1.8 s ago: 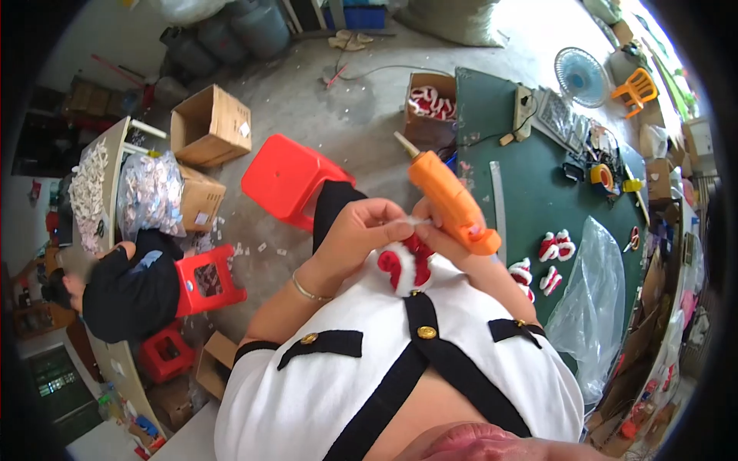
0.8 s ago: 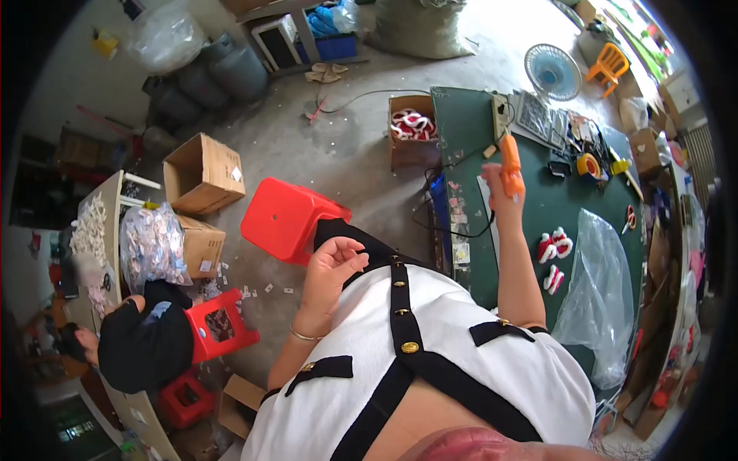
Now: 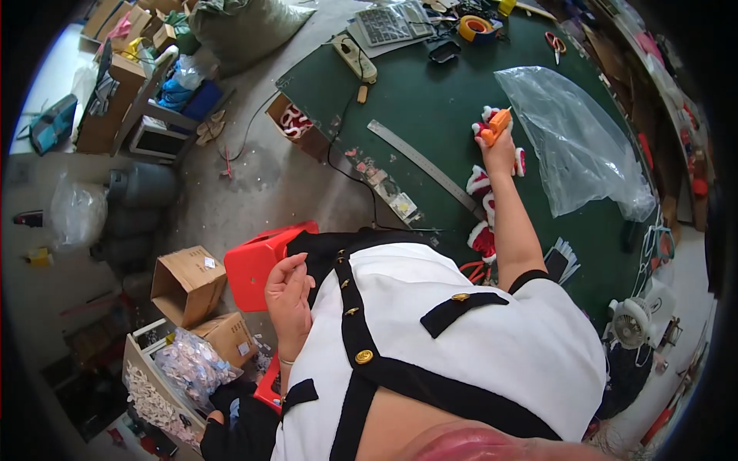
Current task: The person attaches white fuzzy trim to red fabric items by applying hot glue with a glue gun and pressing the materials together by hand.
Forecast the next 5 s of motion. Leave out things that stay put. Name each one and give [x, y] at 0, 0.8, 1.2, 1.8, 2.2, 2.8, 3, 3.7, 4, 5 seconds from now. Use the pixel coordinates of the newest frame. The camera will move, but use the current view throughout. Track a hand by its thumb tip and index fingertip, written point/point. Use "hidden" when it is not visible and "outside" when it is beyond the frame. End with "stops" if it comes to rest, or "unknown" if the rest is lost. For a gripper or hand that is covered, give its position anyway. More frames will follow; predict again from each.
orange hot glue gun: [496, 126] [312, 224] [293, 180] [269, 269] [277, 208] [280, 220] [291, 221] [279, 241] [273, 231] [269, 255]
red scrunchie with white fuzzy trim: [484, 124] [228, 304] [196, 337] [225, 357] [229, 342] [211, 337] [222, 338] [230, 344] [237, 346] [246, 352]
left hand: [301, 269]/[297, 252] [271, 275]/[276, 256] [237, 317]/[228, 303] [275, 300]/[254, 287] [273, 311]/[259, 298] [258, 306]/[239, 290] [244, 308]/[231, 282] [263, 294]/[250, 285] [274, 296]/[256, 286] [284, 303]/[262, 284]
right hand: [488, 137]/[498, 136] [302, 254]/[292, 244] [293, 226]/[293, 198] [276, 296]/[253, 263] [284, 256]/[272, 223] [275, 263]/[282, 242] [291, 269]/[291, 243] [285, 277]/[271, 252] [282, 276]/[275, 253] [276, 295]/[271, 274]

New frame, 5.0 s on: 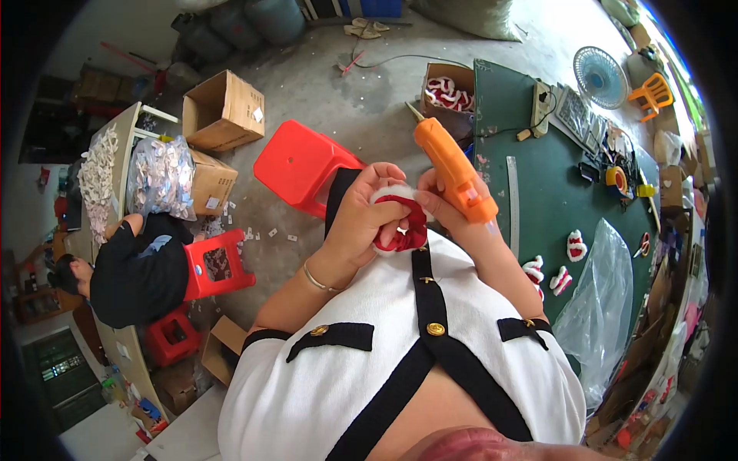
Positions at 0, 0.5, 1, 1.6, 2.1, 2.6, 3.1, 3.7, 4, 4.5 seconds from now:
orange hot glue gun: [452, 167] [464, 157] [462, 158] [482, 163] [453, 150] [450, 149] [462, 165] [462, 169] [463, 170] [459, 178]
red scrunchie with white fuzzy trim: [400, 220] [367, 167] [413, 196] [418, 212] [413, 224] [407, 222] [405, 222] [415, 224] [419, 231] [420, 241]
left hand: [402, 209]/[400, 176] [393, 187]/[379, 163] [400, 181]/[393, 149] [408, 200]/[402, 174] [426, 216]/[414, 182] [411, 214]/[416, 194] [408, 213]/[412, 188] [405, 205]/[413, 196] [408, 218]/[413, 207] [412, 232]/[416, 220]
right hand: [418, 198]/[429, 179] [428, 177]/[442, 162] [434, 182]/[444, 173] [458, 195]/[468, 182] [425, 189]/[435, 175] [431, 193]/[441, 180] [425, 217]/[444, 193] [428, 221]/[443, 190] [432, 217]/[450, 190] [431, 222]/[450, 197]

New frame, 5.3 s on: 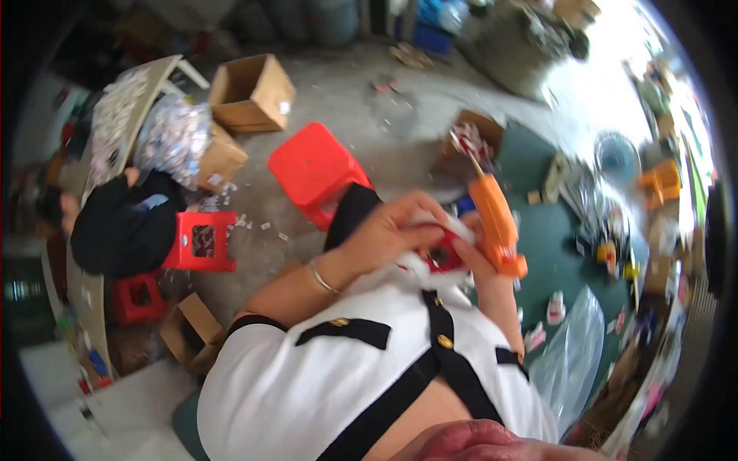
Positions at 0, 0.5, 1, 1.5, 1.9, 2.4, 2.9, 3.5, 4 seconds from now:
orange hot glue gun: [496, 221] [497, 222] [496, 221] [485, 222] [507, 244] [502, 271] [501, 274] [502, 278] [501, 280]
red scrunchie with white fuzzy trim: [438, 248] [447, 254] [443, 255] [434, 265] [427, 263] [425, 263] stops
left hand: [437, 238]/[441, 225] [435, 240]/[452, 240] [443, 245]/[456, 237] [451, 259]/[451, 242] [437, 260]/[439, 241] unknown
right hand: [454, 249]/[476, 232] [456, 246]/[475, 228] [456, 244]/[475, 227] [454, 248]/[466, 235] [481, 258]/[485, 239] [506, 297]/[492, 285] [499, 303]/[494, 289] [500, 308]/[496, 292] [496, 311]/[496, 290]

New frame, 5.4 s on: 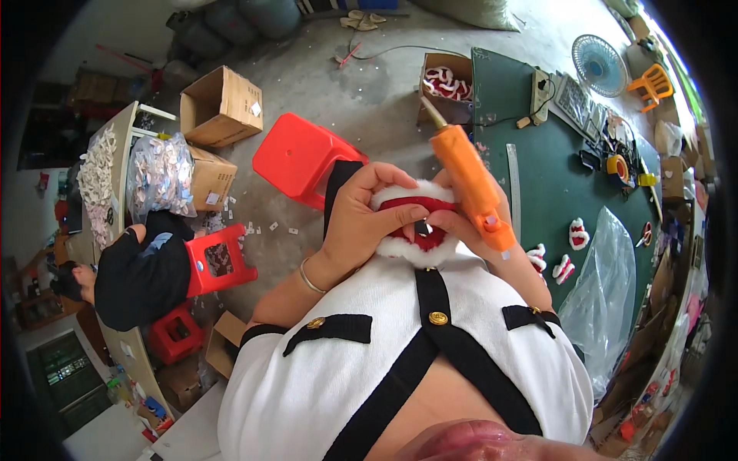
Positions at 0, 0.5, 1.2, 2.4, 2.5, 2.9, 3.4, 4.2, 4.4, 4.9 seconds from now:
orange hot glue gun: [470, 182] [493, 172] [472, 171] [500, 66] [518, 75] [572, 176] [578, 236] [539, 176] [539, 169] [531, 181]
red scrunchie with white fuzzy trim: [416, 222] [421, 228] [420, 229] [448, 57] [443, 57] [443, 57] hidden hidden hidden hidden
left hand: [420, 211]/[410, 186] [412, 211]/[411, 191] [422, 195]/[422, 173] [368, 181]/[369, 160] [375, 185]/[380, 165] [526, 414]/[588, 433] unknown
right hand: [430, 214]/[439, 176] [444, 202]/[464, 196] [430, 207]/[450, 198] [485, 77]/[494, 72] [497, 82]/[505, 77] [557, 168]/[559, 159] [564, 226]/[559, 220] [520, 171]/[516, 169] [518, 160]/[515, 159] [506, 172]/[504, 174]

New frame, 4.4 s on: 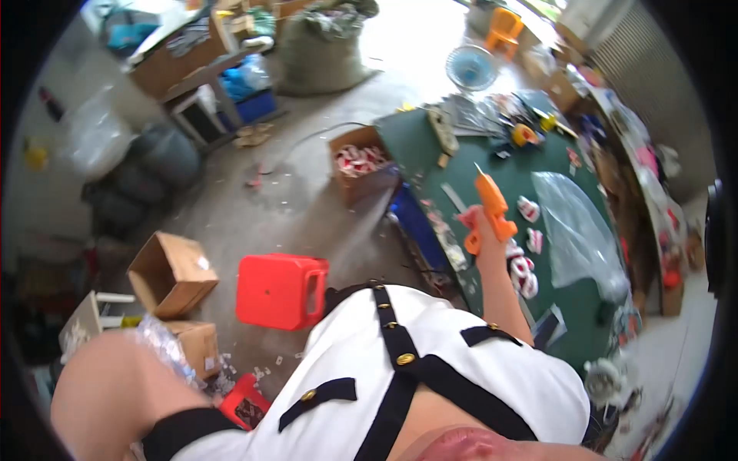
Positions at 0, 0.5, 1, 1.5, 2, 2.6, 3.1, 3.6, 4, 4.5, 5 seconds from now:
orange hot glue gun: [494, 206] [497, 221] [535, 282] [544, 277] [539, 263] [534, 239] [525, 213] [484, 219] [435, 224] [415, 216] [397, 230]
red scrunchie with white fuzzy trim: hidden hidden [524, 267] [524, 267] [521, 269] [508, 240] [481, 232] [446, 238] [403, 228] [385, 248] [387, 279]
left hand: [374, 305]/[386, 273] [207, 229]/[221, 173] [191, 180]/[196, 102] [342, 422]/outside [508, 215]/[510, 190] [522, 246]/[517, 238] [466, 231]/[466, 224] [439, 239]/[427, 224] [398, 233]/[380, 214] [376, 252]/[372, 232] [378, 289]/[364, 266]
right hand: [478, 210]/[474, 209] [480, 227]/[477, 227] [523, 276]/[521, 275] [530, 275]/[535, 279] [527, 266]/[533, 266] [513, 250]/[525, 242] [508, 229]/[505, 218] [470, 243]/[472, 228] [427, 237]/[426, 216] [398, 244]/[392, 225] [393, 261]/[383, 245]

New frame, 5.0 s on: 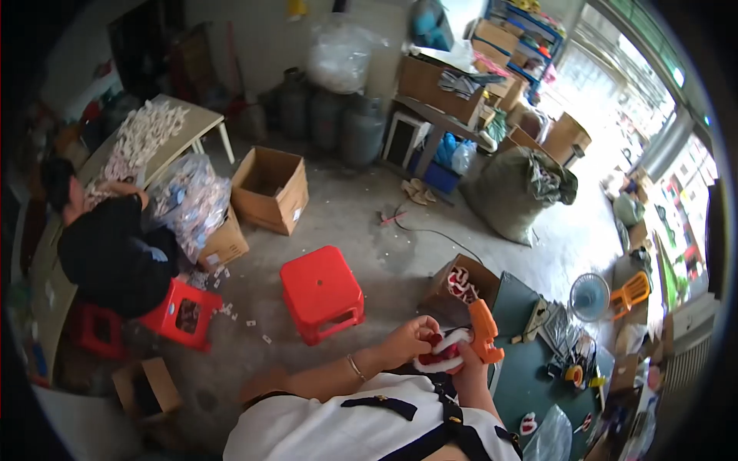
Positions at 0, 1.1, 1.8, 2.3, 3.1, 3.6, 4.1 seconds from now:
orange hot glue gun: [483, 330] [494, 350] [512, 357] [488, 362] [495, 366] [502, 356] [506, 355]
red scrunchie with white fuzzy trim: [443, 352] [453, 355] [465, 367] [457, 370] [459, 372] [456, 387] [456, 387]
left hand: [430, 352]/[440, 330] [451, 341]/[451, 343] [462, 363]/[459, 336] [460, 375]/[465, 350] [460, 379]/[460, 361] [464, 384]/[458, 375] [460, 380]/[456, 374]
right hand: [462, 343]/[465, 330] [471, 360]/[477, 352] [484, 365]/[494, 364] [465, 376]/[478, 362] [469, 382]/[483, 366] [474, 375]/[487, 371] [479, 372]/[489, 368]

